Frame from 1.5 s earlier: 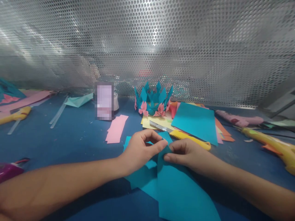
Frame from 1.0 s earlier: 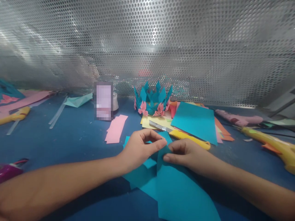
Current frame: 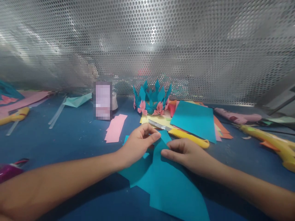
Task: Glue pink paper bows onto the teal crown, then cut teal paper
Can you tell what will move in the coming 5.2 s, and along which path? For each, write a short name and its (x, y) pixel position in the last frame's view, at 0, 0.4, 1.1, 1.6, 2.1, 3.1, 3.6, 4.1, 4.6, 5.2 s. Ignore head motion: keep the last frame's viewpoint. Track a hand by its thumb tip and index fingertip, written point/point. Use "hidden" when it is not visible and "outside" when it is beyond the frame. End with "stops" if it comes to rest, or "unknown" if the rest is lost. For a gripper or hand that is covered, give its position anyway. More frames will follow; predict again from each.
teal paper sheet: (175, 181) (181, 187) (172, 176) (174, 173) (174, 172) (174, 172) (168, 169) (162, 165) (160, 164) (158, 162)
left hand: (163, 134)/(155, 137) (167, 144)/(160, 139) (161, 133)/(151, 129) (162, 139)/(160, 135) (163, 145)/(164, 129) (162, 145)/(163, 127) (158, 143)/(162, 128) (150, 144)/(160, 133) (151, 147)/(155, 139) (151, 146)/(160, 138)
right hand: (159, 152)/(179, 157) (161, 147)/(178, 159) (159, 154)/(181, 157) (162, 148)/(170, 155) (162, 146)/(166, 153) (161, 147)/(164, 154) (163, 148)/(164, 143) (164, 150)/(157, 141) (170, 154)/(168, 160) (173, 159)/(179, 170)

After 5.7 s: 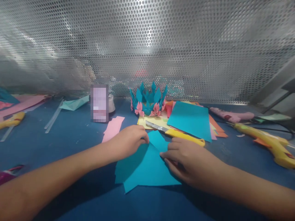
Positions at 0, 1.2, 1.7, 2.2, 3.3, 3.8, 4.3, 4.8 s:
teal paper sheet: (150, 163) (152, 160) (150, 154) (150, 155) (149, 155) (146, 154) stops
left hand: (146, 140)/(148, 146) (150, 150)/(157, 153) (156, 157)/(155, 150) (150, 152)/(154, 155) (150, 153)/(153, 154) (150, 153)/(150, 153) stops
right hand: (168, 160)/(169, 167) (167, 163)/(165, 167) (161, 150)/(160, 151) (160, 150)/(161, 150) (159, 147)/(157, 152) (161, 159)/(150, 159) (159, 161)/(148, 160) (157, 163)/(150, 159)

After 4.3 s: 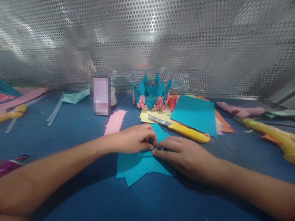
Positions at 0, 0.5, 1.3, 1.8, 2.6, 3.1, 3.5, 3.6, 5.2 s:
left hand: (153, 147)/(154, 147) (152, 146)/(154, 148) (153, 149)/(154, 148) (150, 149)/(151, 147) (150, 152)/(151, 148) (153, 151)/(160, 150) (154, 151)/(164, 147) (155, 152)/(167, 147) (149, 155)/(168, 145)
right hand: (165, 156)/(153, 154) (163, 158)/(155, 154) (163, 158)/(153, 154) (156, 168)/(146, 158) (159, 158)/(156, 165) (168, 156)/(162, 161) (172, 155)/(175, 160) unknown

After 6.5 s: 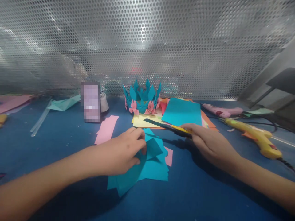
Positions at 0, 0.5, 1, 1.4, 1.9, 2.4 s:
yellow utility knife: (177, 130) (183, 135) (188, 142) (187, 146) (185, 142) hidden
left hand: (136, 160)/(143, 157) (135, 160)/(141, 150) (134, 159)/(139, 154) (137, 160)/(148, 149) (134, 161)/(150, 146) (133, 163)/(149, 146)
right hand: (192, 134)/(179, 129) (194, 129)/(189, 137) (192, 134)/(188, 142) (183, 148)/(169, 141) (181, 144)/(166, 145) unknown

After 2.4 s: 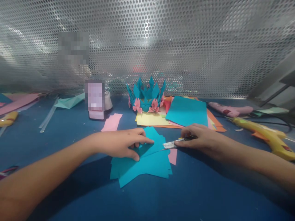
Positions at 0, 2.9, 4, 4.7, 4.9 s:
teal paper sheet: (147, 150) (136, 151) stops
left hand: (138, 160)/(154, 144) (126, 162)/(140, 151) (123, 153)/(140, 153) (123, 154)/(140, 150) (123, 154)/(141, 150)

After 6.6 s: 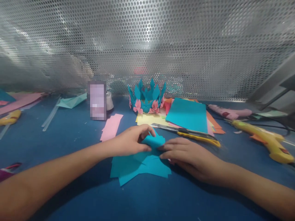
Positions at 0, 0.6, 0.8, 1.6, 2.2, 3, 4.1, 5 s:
stack of teal paper sheets: (138, 165) (138, 165) (138, 165) (140, 164) (140, 165) (140, 162) hidden (145, 179)
narrow teal paper strip: (153, 141) (117, 125) (116, 125) (113, 126) stops
left hand: (151, 149)/(153, 137) (118, 130)/(117, 125) (133, 126)/(129, 123) (151, 158)/(149, 130) (152, 159)/(151, 125) (153, 147)/(150, 123) unknown
right hand: (174, 159)/(161, 159) (174, 161)/(160, 158) (175, 155)/(162, 151) (179, 149)/(167, 135) (172, 168)/(166, 155) (173, 160)/(173, 153) (192, 121)/(188, 116) (188, 136)/(183, 133)

